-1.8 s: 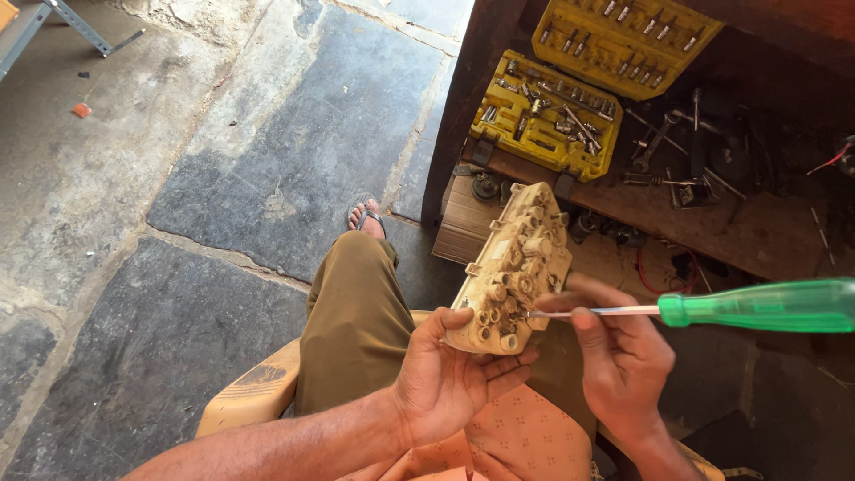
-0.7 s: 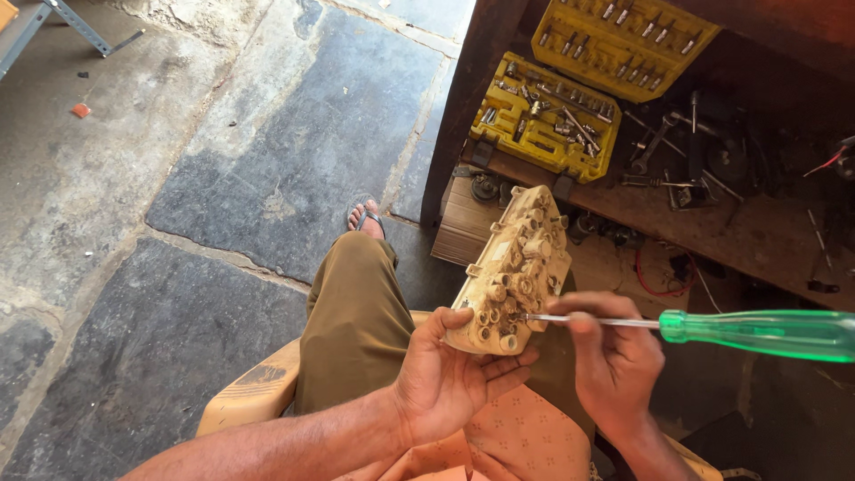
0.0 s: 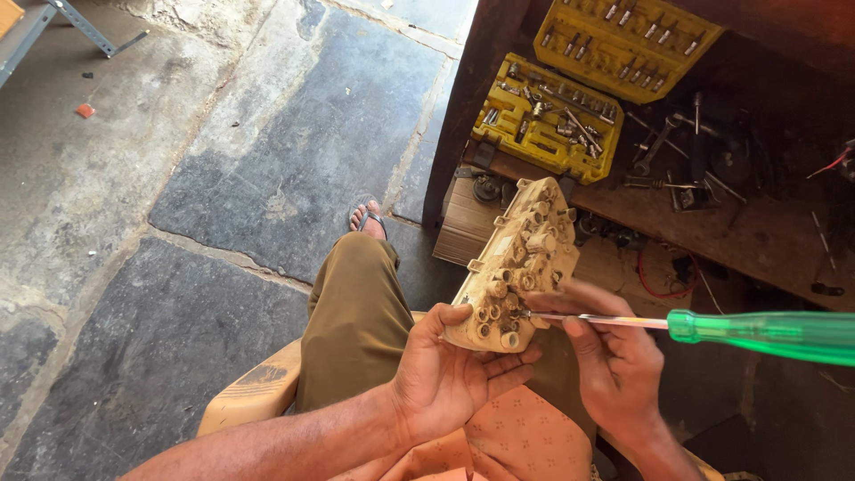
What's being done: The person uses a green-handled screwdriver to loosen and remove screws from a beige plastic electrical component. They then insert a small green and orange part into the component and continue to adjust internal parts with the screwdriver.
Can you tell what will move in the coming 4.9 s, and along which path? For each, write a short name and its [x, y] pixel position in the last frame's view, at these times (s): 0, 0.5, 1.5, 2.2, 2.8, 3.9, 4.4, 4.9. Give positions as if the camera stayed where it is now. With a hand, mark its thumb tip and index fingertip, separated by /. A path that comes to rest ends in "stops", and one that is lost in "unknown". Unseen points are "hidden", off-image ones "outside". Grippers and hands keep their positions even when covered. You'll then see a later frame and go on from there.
beige plastic instrument housing: [518, 267] [524, 274] [538, 253] [553, 265] [498, 230] [504, 245] [483, 252] [458, 228]
green-handled screwdriver: [701, 327] [707, 335] outside outside hidden hidden hidden outside
left hand: [463, 307]/[519, 315] [469, 310]/[526, 322] [476, 311]/[517, 292] [456, 348]/[539, 301] [439, 323]/[518, 294] [438, 310]/[508, 296] [445, 334]/[518, 314] [446, 312]/[495, 275]
right hand: [570, 322]/[568, 291] [558, 320]/[566, 311] outside outside [586, 318]/[598, 313] [508, 357]/[511, 331] [832, 19]/[818, 26] outside

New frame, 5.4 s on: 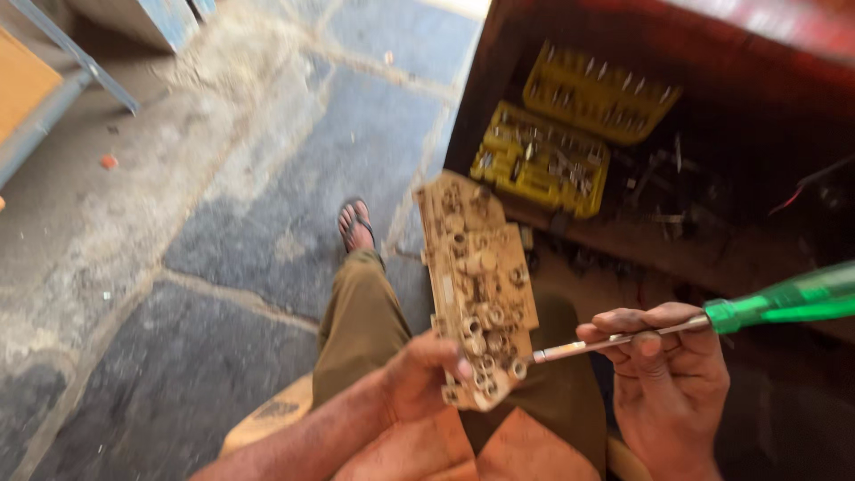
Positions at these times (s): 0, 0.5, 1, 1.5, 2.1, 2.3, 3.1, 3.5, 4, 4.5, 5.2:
beige plastic instrument housing: [478, 287] [486, 287] [485, 290] [496, 312] [489, 306] [498, 315] [503, 318] [496, 312] [502, 316] [505, 322] [491, 308]
green-handled screwdriver: [721, 317] [696, 402] [682, 394] [687, 383] [685, 391] [694, 390] [686, 375] [687, 386] [688, 363] [699, 365] [704, 408]
left hand: [462, 372]/[507, 340] [459, 359]/[511, 332] [460, 363]/[512, 334] [476, 381]/[524, 353] [470, 375]/[518, 348] [475, 384]/[526, 358] [479, 392]/[533, 367] [478, 385]/[526, 357] [512, 392]/[538, 362] [507, 396]/[536, 366] [496, 378]/[525, 352]
right hand: [646, 333]/[646, 318] [625, 384]/[621, 360] [610, 379]/[605, 357] [596, 370]/[606, 355] [599, 387]/[605, 340] [572, 366]/[586, 339] [573, 364]/[584, 341] [578, 374]/[580, 352] [568, 365]/[571, 342] [584, 364]/[587, 347] [567, 377]/[578, 363]

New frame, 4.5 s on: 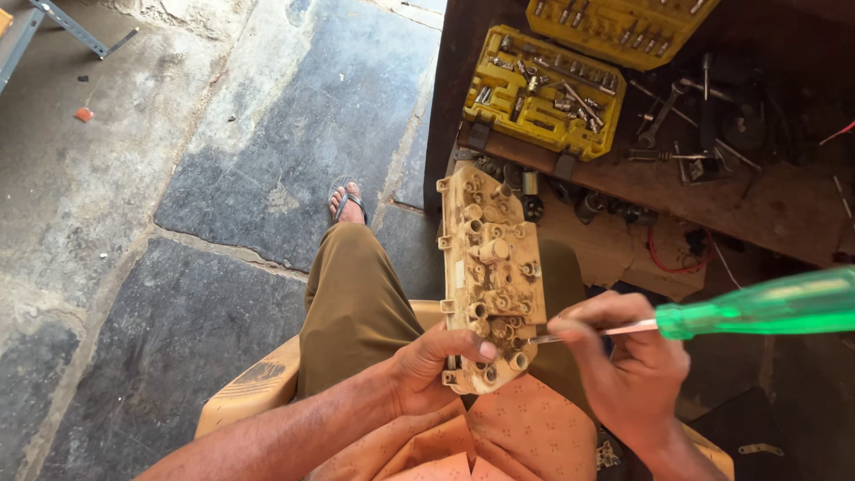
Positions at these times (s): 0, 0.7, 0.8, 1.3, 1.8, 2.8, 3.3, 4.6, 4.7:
beige plastic instrument housing: [490, 275] [476, 261] [478, 262] [482, 258] [473, 237] [451, 242] [451, 235] [467, 253] [469, 258]
green-handled screwdriver: [695, 319] [696, 364] [702, 328] outside outside [536, 281] [497, 286] [685, 239] [678, 254]
left hand: [490, 352]/[523, 319] [479, 333]/[512, 305] [482, 339]/[514, 306] [476, 343]/[505, 300] [457, 344]/[494, 276] [452, 268]/[489, 266] [450, 277]/[481, 270] [463, 273]/[499, 274] [464, 276]/[499, 279]
right hand: [571, 319]/[576, 301] [552, 333]/[564, 318] [555, 325]/[562, 308] [819, 113]/[815, 110] outside [521, 303]/[516, 286] [527, 303]/[511, 280] [619, 263]/[630, 241] [604, 271]/[613, 253]

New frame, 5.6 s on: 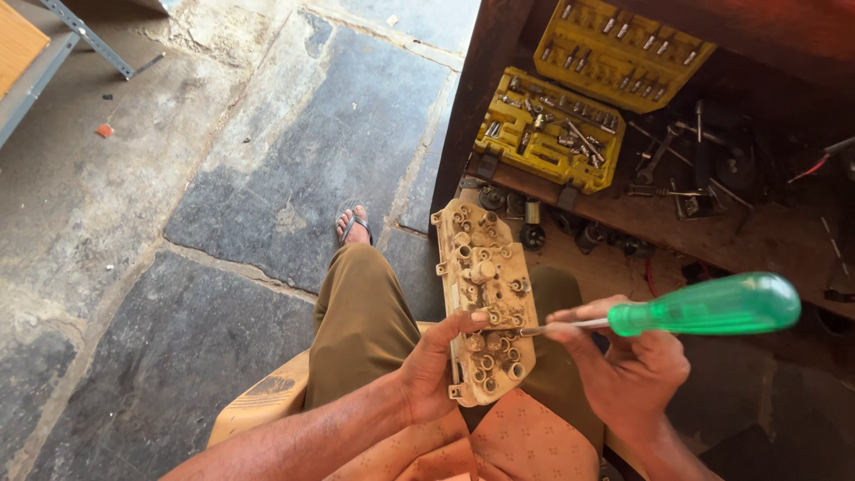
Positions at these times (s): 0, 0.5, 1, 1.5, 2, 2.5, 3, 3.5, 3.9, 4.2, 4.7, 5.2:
left hand: [479, 314]/[515, 322] [482, 319]/[517, 323] [486, 323]/[515, 327] [493, 328]/[517, 330] [496, 334]/[520, 328] [496, 331]/[520, 325] [496, 331]/[521, 323] [496, 328]/[519, 323] [495, 329]/[519, 325] [494, 324]/[521, 317] stops
right hand: [564, 324]/[578, 311] [548, 323]/[553, 300] [557, 322]/[557, 297] [573, 317]/[580, 300] [568, 319]/[576, 303] [563, 316]/[576, 300] [557, 318]/[572, 305] [572, 317]/[583, 299] [565, 315]/[574, 295] [580, 326]/[580, 292] [560, 328]/[553, 299] [548, 329]/[548, 314]

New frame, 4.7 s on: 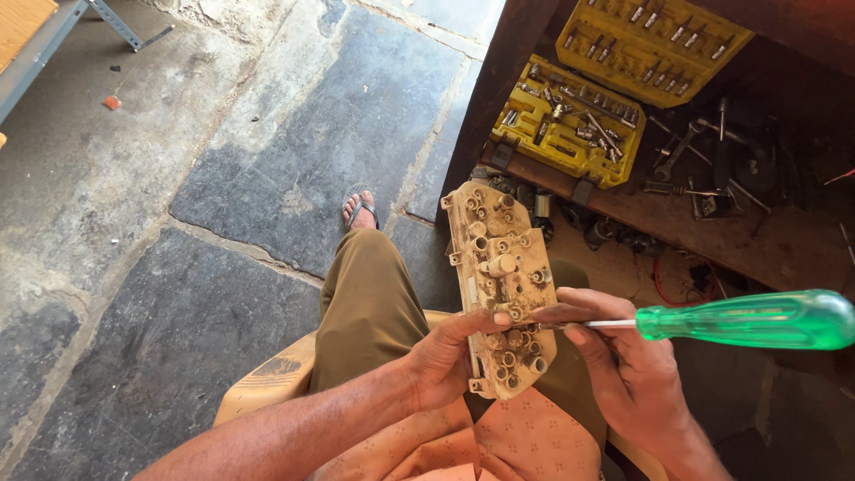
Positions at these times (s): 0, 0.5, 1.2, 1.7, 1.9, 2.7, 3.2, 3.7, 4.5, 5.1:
beige plastic instrument housing: [500, 287] [496, 286] [505, 275] [564, 302] [545, 303] [527, 270] [451, 146] [492, 195] [503, 219] [505, 226]
green-handled screwdriver: [688, 322] [681, 338] [767, 256] outside outside outside outside outside outside hidden
left hand: [502, 318]/[529, 316] [500, 318]/[527, 313] [510, 328]/[531, 309] [510, 373]/[508, 249] [494, 341]/[508, 241] [453, 264]/[483, 190] [429, 204]/[367, 121] [432, 235]/[415, 151] [455, 268]/[440, 164] [449, 269]/[438, 170]
right hand: [573, 329]/[568, 300] [560, 330]/[561, 315] [651, 290]/[637, 278] outside outside [608, 275]/[591, 247] [574, 297]/[547, 316] [456, 340]/[457, 342] outside unknown

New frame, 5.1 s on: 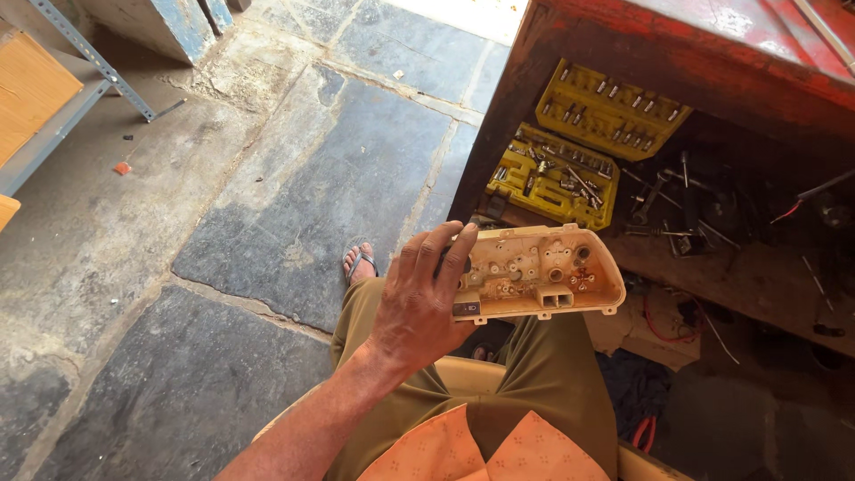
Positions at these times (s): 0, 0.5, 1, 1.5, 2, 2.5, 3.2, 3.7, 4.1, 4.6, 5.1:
beige plastic instrument housing: [528, 274] [531, 278] [525, 278] [532, 283] [531, 286] [534, 293] [538, 306] [539, 307] [537, 297] stops
small round green and orange gauge: hidden hidden [635, 284] [640, 284] [637, 285] [601, 284] [581, 298] [578, 300] [602, 288] [615, 287] [630, 275]
left hand: [476, 315]/[468, 227] [478, 321]/[475, 232] [478, 317]/[481, 232] [483, 320]/[488, 238] [487, 329]/[490, 240] [491, 328]/[495, 246] [500, 355]/[505, 262] [501, 354]/[507, 264] [496, 346]/[501, 257] stops

